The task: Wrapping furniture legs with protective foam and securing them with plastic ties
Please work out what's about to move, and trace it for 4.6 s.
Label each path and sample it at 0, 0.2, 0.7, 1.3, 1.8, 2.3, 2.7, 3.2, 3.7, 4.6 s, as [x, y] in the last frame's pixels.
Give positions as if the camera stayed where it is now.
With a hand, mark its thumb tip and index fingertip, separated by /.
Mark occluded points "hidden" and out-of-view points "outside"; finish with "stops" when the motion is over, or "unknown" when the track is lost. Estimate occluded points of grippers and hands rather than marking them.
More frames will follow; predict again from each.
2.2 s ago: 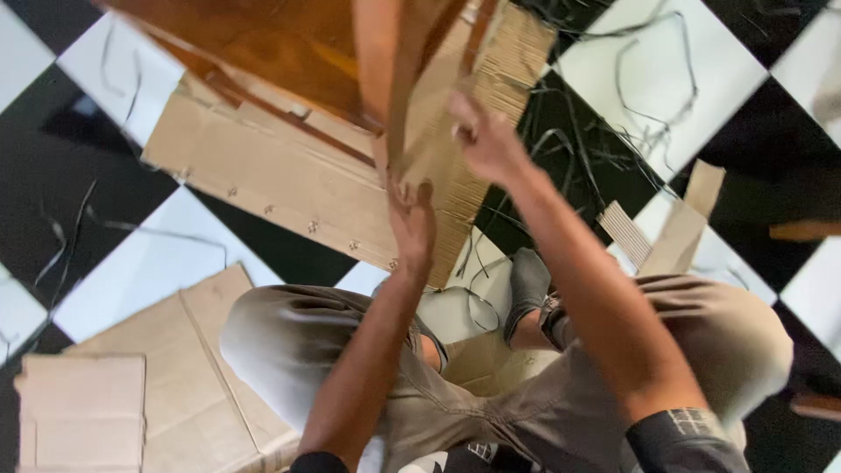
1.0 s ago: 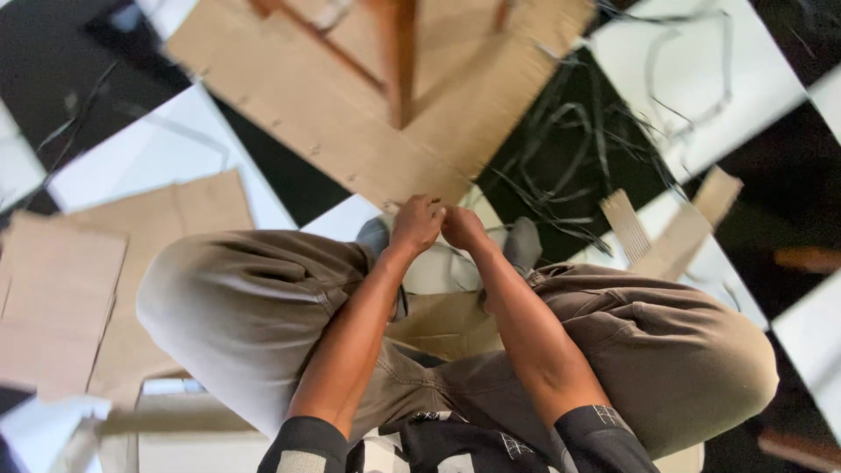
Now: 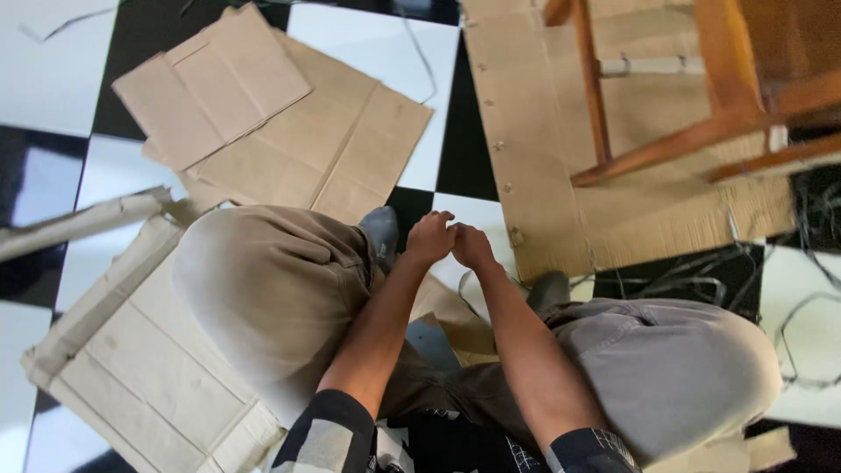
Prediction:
corrugated cardboard strip: [195, 210] [195, 210] [195, 210] [282, 274] [283, 260] [435, 170] [568, 188] [676, 208] [770, 223] [811, 187]
left hand: [453, 226]/[452, 220] [444, 213]/[443, 203] [375, 244]/[362, 237] [320, 295]/[306, 299] [333, 268]/[318, 264] [413, 233]/[408, 218] [502, 248]/[508, 225] [561, 242]/[575, 221] [686, 243]/[691, 181] [711, 213]/[705, 169]
right hand: [454, 243]/[452, 233] [452, 245]/[449, 238] [443, 249]/[436, 235] [439, 267]/[431, 255] [444, 255]/[436, 245] [451, 241]/[450, 229] [518, 198]/[519, 200] [590, 230]/[592, 236] [655, 240]/[648, 232] [674, 226]/[696, 215]

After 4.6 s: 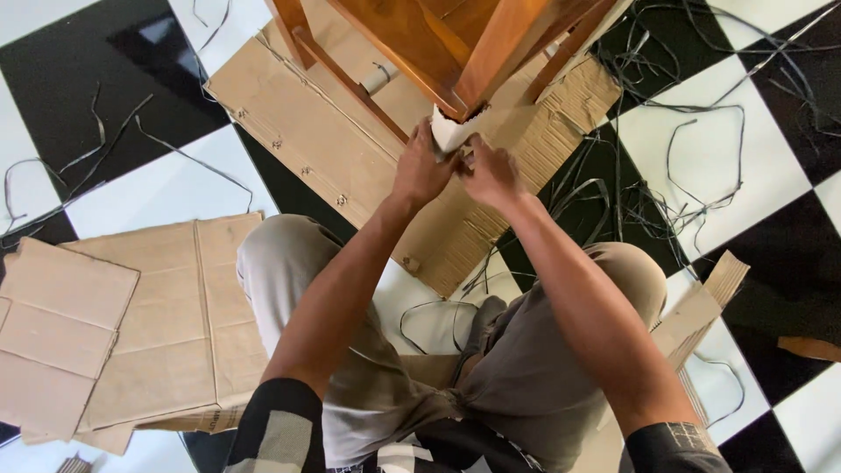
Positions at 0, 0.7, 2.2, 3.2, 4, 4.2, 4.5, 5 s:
corrugated cardboard strip: [451, 133] [450, 139] [426, 178] [408, 182] [413, 189] [421, 175] [438, 166] [463, 163]
short black plastic tie: hidden hidden [637, 214] [637, 214] [615, 194] [588, 166] [534, 207] [517, 212]
long looped black plastic tie: [581, 200] [581, 200] [569, 227] [575, 184] stops
left hand: [461, 155]/[432, 120] [458, 149]/[452, 139] [425, 170]/[423, 159] [403, 175]/[412, 157] [442, 180]/[438, 177] [406, 170]/[421, 157] [419, 161]/[437, 156] [494, 174]/[461, 134]
right hand: [460, 172]/[469, 149] [426, 152]/[454, 114] [528, 265]/[556, 253] [603, 225]/[641, 224] [603, 208]/[605, 212] [567, 180]/[567, 180] [502, 214]/[508, 199] [520, 214]/[521, 211]

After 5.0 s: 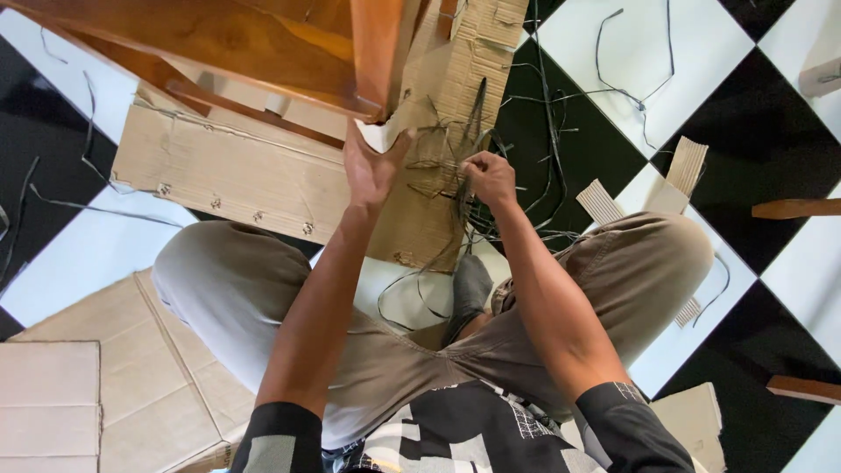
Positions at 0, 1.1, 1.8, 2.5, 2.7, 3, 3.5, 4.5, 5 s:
corrugated cardboard strip: [378, 134] [383, 133] [383, 133] [387, 110] [391, 107] [400, 115] [398, 113] [392, 128] [399, 118]
short black plastic tie: [463, 164] [433, 163] [450, 177] [467, 48] [465, 90] [425, 91] [424, 92] [364, 97] [368, 134]
left hand: [413, 136]/[367, 103] [426, 168]/[418, 165] [447, 201]/[445, 195] [408, 125]/[354, 78] [414, 120]/[364, 83] [420, 127]/[387, 89] [406, 152]/[392, 88] [352, 99]/[364, 114] [368, 129]/[376, 131]
right hand: [466, 166]/[467, 162] [432, 181]/[420, 177] [457, 158]/[453, 152] [485, 63]/[492, 65] [458, 81]/[459, 82] [425, 112]/[421, 104] [382, 120]/[400, 99] [386, 125]/[402, 96] [391, 119]/[407, 87]

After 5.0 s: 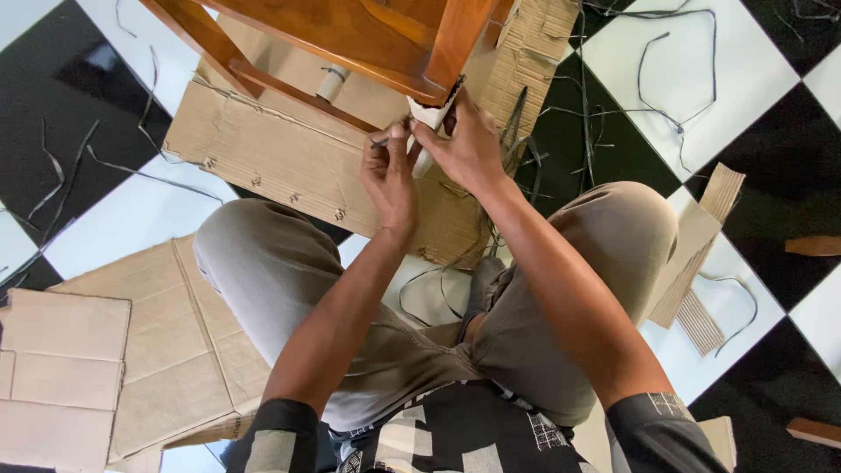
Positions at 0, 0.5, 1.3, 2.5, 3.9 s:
short black plastic tie: [394, 137] [419, 133] [418, 135] [425, 130] [428, 136]
left hand: [395, 132]/[403, 134] [418, 139]/[419, 144] [420, 136]/[422, 145] [431, 161]/[432, 154] [429, 144]/[430, 150]
right hand: [418, 124]/[437, 94] [436, 131]/[449, 103] [438, 154]/[430, 150] [431, 135]/[428, 138] [444, 160]/[446, 150]

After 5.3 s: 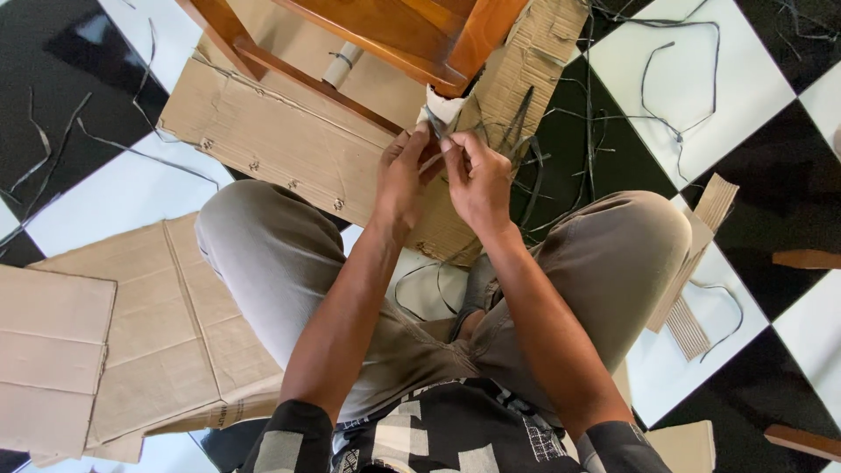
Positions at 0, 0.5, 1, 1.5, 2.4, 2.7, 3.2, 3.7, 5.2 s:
short black plastic tie: [435, 126] [442, 124] stops
left hand: [424, 122]/[439, 132] [435, 133]/[447, 127] [438, 145]/[439, 136] [424, 122]/[424, 121] [419, 124]/[422, 125] [422, 124]/[428, 128] [410, 114]/[418, 122] [409, 109]/[416, 118] [439, 124]/[440, 123]
right hand: [450, 140]/[445, 148] [450, 137]/[452, 145] [457, 138]/[457, 135] [480, 116]/[474, 121] [481, 112]/[481, 109] [477, 114]/[478, 113] [480, 108]/[476, 116] [464, 120]/[463, 116] [462, 130]/[460, 130]

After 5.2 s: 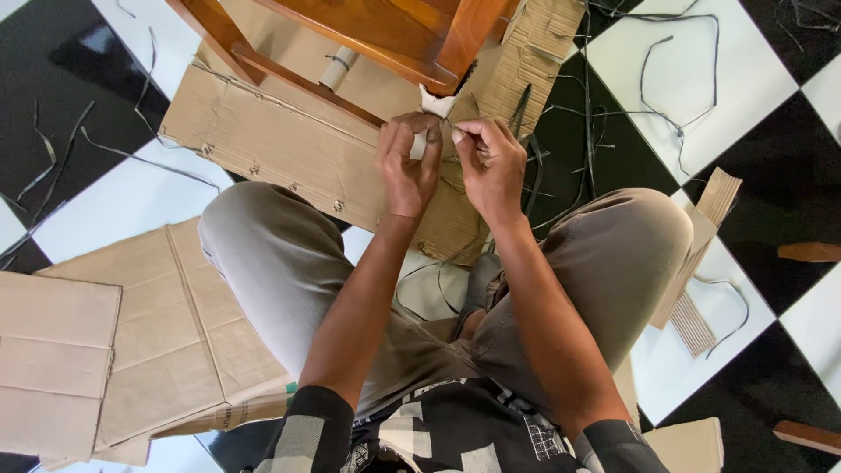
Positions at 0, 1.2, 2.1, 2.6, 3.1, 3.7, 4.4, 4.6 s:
left hand: [436, 123]/[437, 122] [437, 124]/[441, 123] [435, 122]/[437, 124] [432, 123]/[434, 125] [433, 134]/[427, 127] [421, 116]/[425, 120] stops
right hand: [459, 129]/[457, 128] [453, 146]/[436, 148] [454, 126]/[465, 118] [448, 128]/[444, 126] [451, 129]/[442, 130] [461, 127]/[459, 126] [458, 142]/[452, 139] [462, 141]/[450, 141]

